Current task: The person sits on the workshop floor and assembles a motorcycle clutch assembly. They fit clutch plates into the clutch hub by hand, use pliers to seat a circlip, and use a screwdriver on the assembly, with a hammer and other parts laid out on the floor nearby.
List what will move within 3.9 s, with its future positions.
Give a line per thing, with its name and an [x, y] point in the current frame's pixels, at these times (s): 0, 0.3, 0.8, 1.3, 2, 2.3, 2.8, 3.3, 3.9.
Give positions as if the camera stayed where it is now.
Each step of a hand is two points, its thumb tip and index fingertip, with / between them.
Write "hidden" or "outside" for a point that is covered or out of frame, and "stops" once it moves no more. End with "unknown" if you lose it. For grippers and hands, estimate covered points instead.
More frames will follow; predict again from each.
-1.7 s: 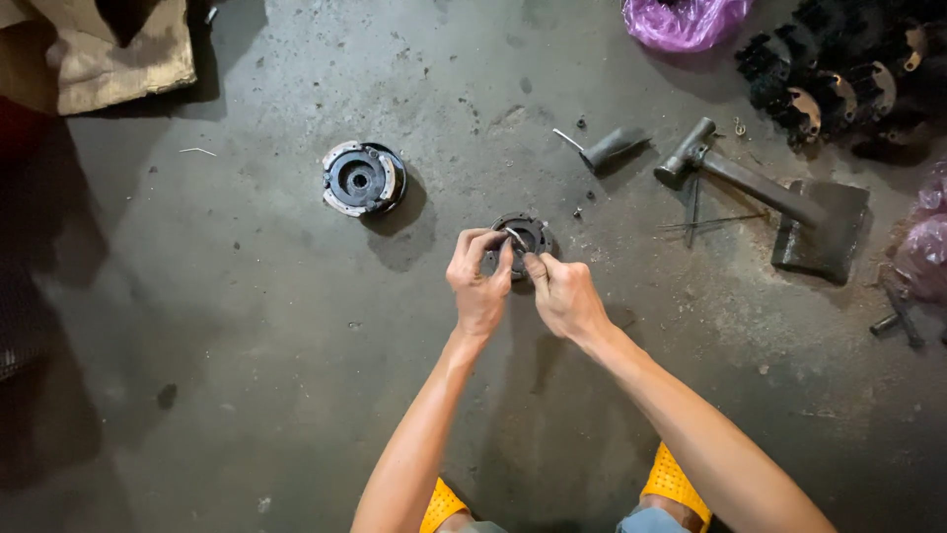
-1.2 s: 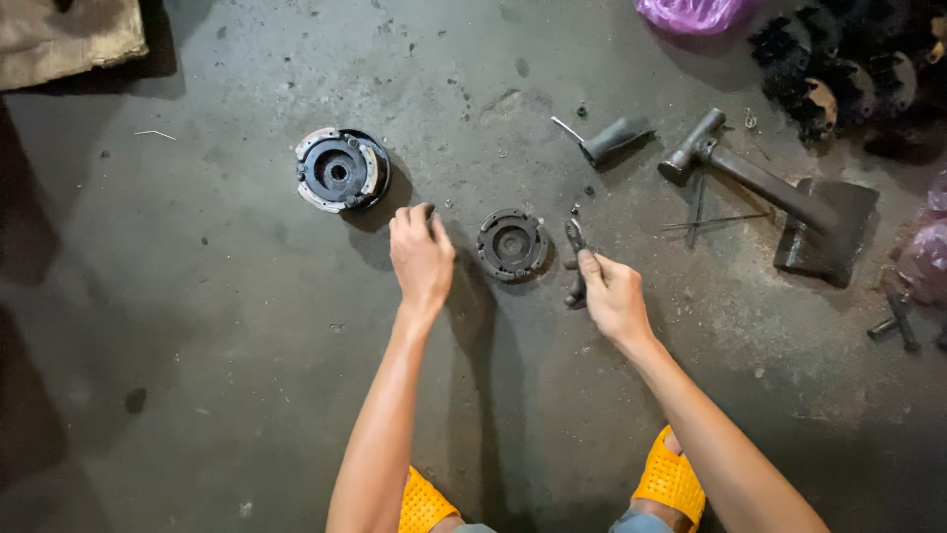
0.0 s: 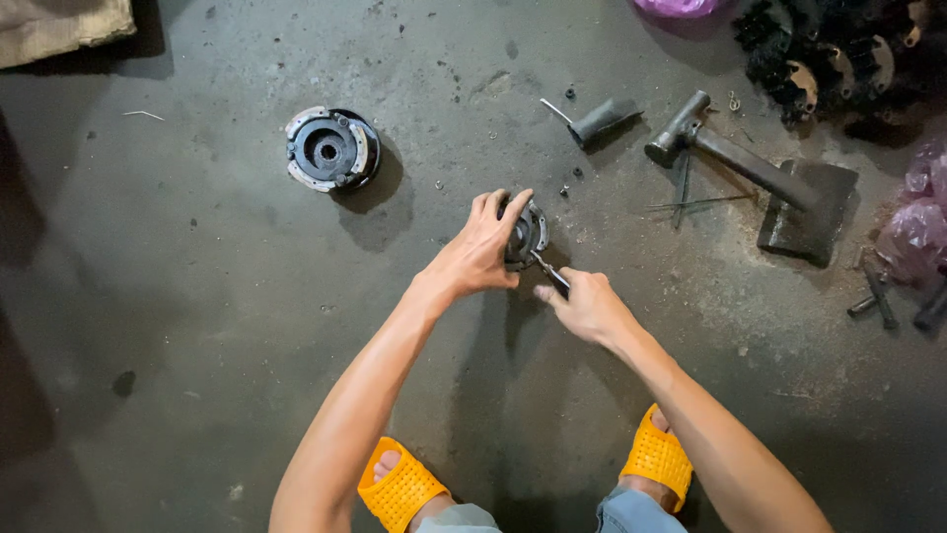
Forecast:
left hand: [510, 281]/[524, 189] [473, 223]/[460, 181] [444, 193]/[432, 185] [507, 246]/[507, 237] [519, 244]/[515, 240] [523, 246]/[516, 240] [525, 264]/[520, 241] stops

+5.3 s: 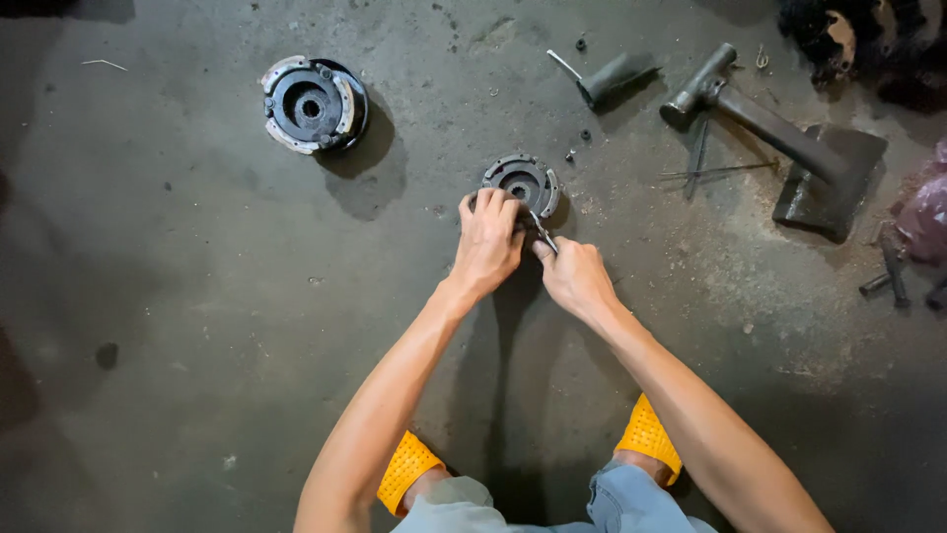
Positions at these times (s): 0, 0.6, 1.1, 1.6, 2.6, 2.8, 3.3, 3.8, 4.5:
dark round clutch assembly: [519, 190] [519, 183] [505, 182] [508, 182] [514, 181] [510, 171] [501, 158] stops
pliers: [546, 238] [573, 237] [571, 227] [572, 230] [567, 229] [557, 204] [541, 219] [546, 226] [487, 179]
left hand: [520, 237]/[520, 210] [505, 229]/[516, 219] [498, 226]/[512, 218] [500, 225]/[516, 218] [502, 222]/[517, 212] [485, 210]/[493, 196] [455, 119]/[453, 109] [489, 92]/[478, 77] [465, 156]/[462, 147]
right hand: [542, 248]/[552, 265] [556, 228]/[567, 240] [551, 216]/[576, 207] [549, 215]/[568, 213] [547, 221]/[574, 219] [555, 214]/[570, 214] [526, 219]/[531, 219] [531, 235]/[535, 252] [496, 184]/[510, 218]

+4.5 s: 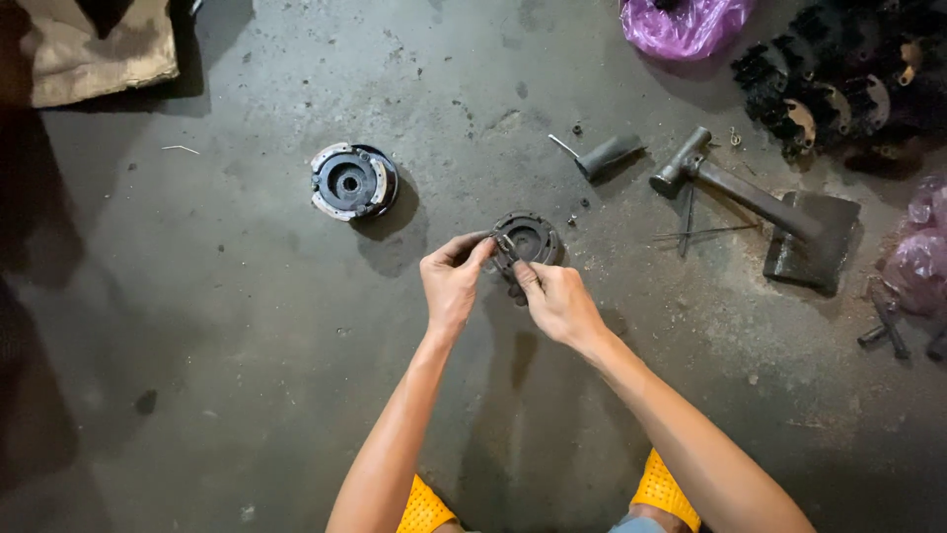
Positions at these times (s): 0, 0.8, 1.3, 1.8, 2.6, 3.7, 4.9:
dark round clutch assembly: [524, 244] [524, 244] [524, 244] [524, 244] [526, 270] [537, 247] [532, 247]
pliers: [512, 264] [518, 262] [520, 261] [586, 280] [573, 311] [572, 289] [552, 292]
left hand: [492, 244]/[489, 237] [499, 248]/[499, 249] [502, 251]/[501, 250] [460, 254]/[458, 240] [498, 317]/[546, 241] [471, 258]/[464, 218] [529, 268]/[524, 277]
right hand: [521, 268]/[533, 297] [518, 272]/[536, 295] [523, 269]/[540, 298] [590, 272]/[581, 306] [571, 320]/[577, 334] [563, 297]/[573, 320] [548, 308]/[557, 322]

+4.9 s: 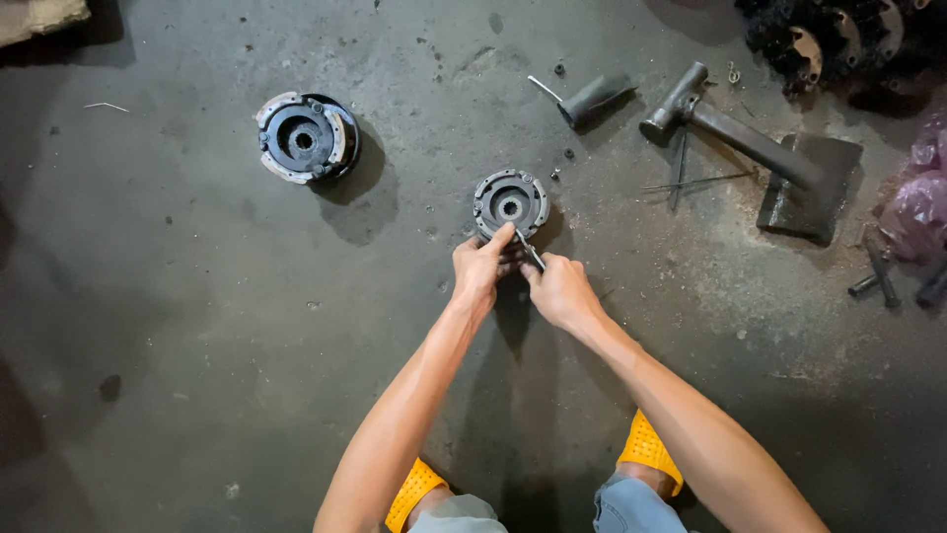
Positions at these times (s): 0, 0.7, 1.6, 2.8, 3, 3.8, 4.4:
pliers: [533, 253] [552, 262] [535, 250] [533, 255] [533, 255] [562, 262] [557, 248]
left hand: [508, 229]/[504, 238] [512, 230]/[505, 242] [424, 222]/[417, 219] [505, 230]/[498, 228] [509, 231]/[501, 230] [506, 249]/[505, 236] [493, 248]/[506, 244]
right hand: [528, 270]/[539, 284] [543, 272]/[555, 295] [528, 262]/[541, 286] [528, 266]/[537, 288] [530, 265]/[538, 287] [549, 255]/[562, 269] [545, 241]/[569, 238]

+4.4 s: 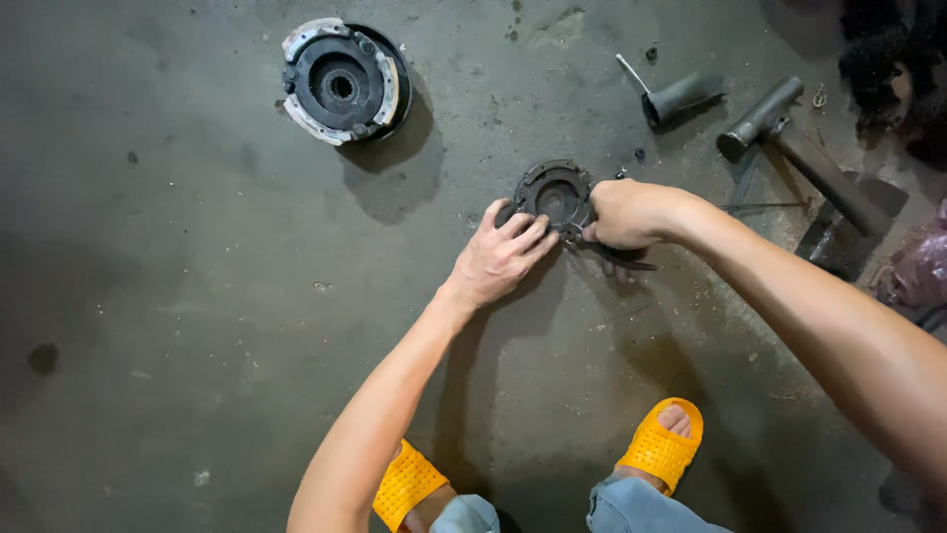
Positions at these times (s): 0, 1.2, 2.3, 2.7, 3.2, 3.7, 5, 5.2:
dark round clutch assembly: [555, 198] [562, 190] [573, 187] [573, 187] [573, 187] [573, 187] [536, 194] [540, 195]
pliers: [604, 250] [632, 234] [823, 195] [814, 198] [869, 203] [860, 212] stops
left hand: [541, 241]/[552, 236] [536, 231]/[544, 221] [528, 255]/[542, 232] [544, 251]/[556, 235] [518, 248]/[529, 233] [528, 255]/[540, 234] [514, 244]/[512, 165] [515, 246]/[515, 166]
right hand: [588, 238]/[610, 238] [604, 238]/[617, 242] [710, 173]/[715, 189] [718, 180]/[725, 186] [746, 182]/[771, 184] [634, 96]/[644, 53] [612, 126]/[624, 107] [647, 73]/[656, 66]

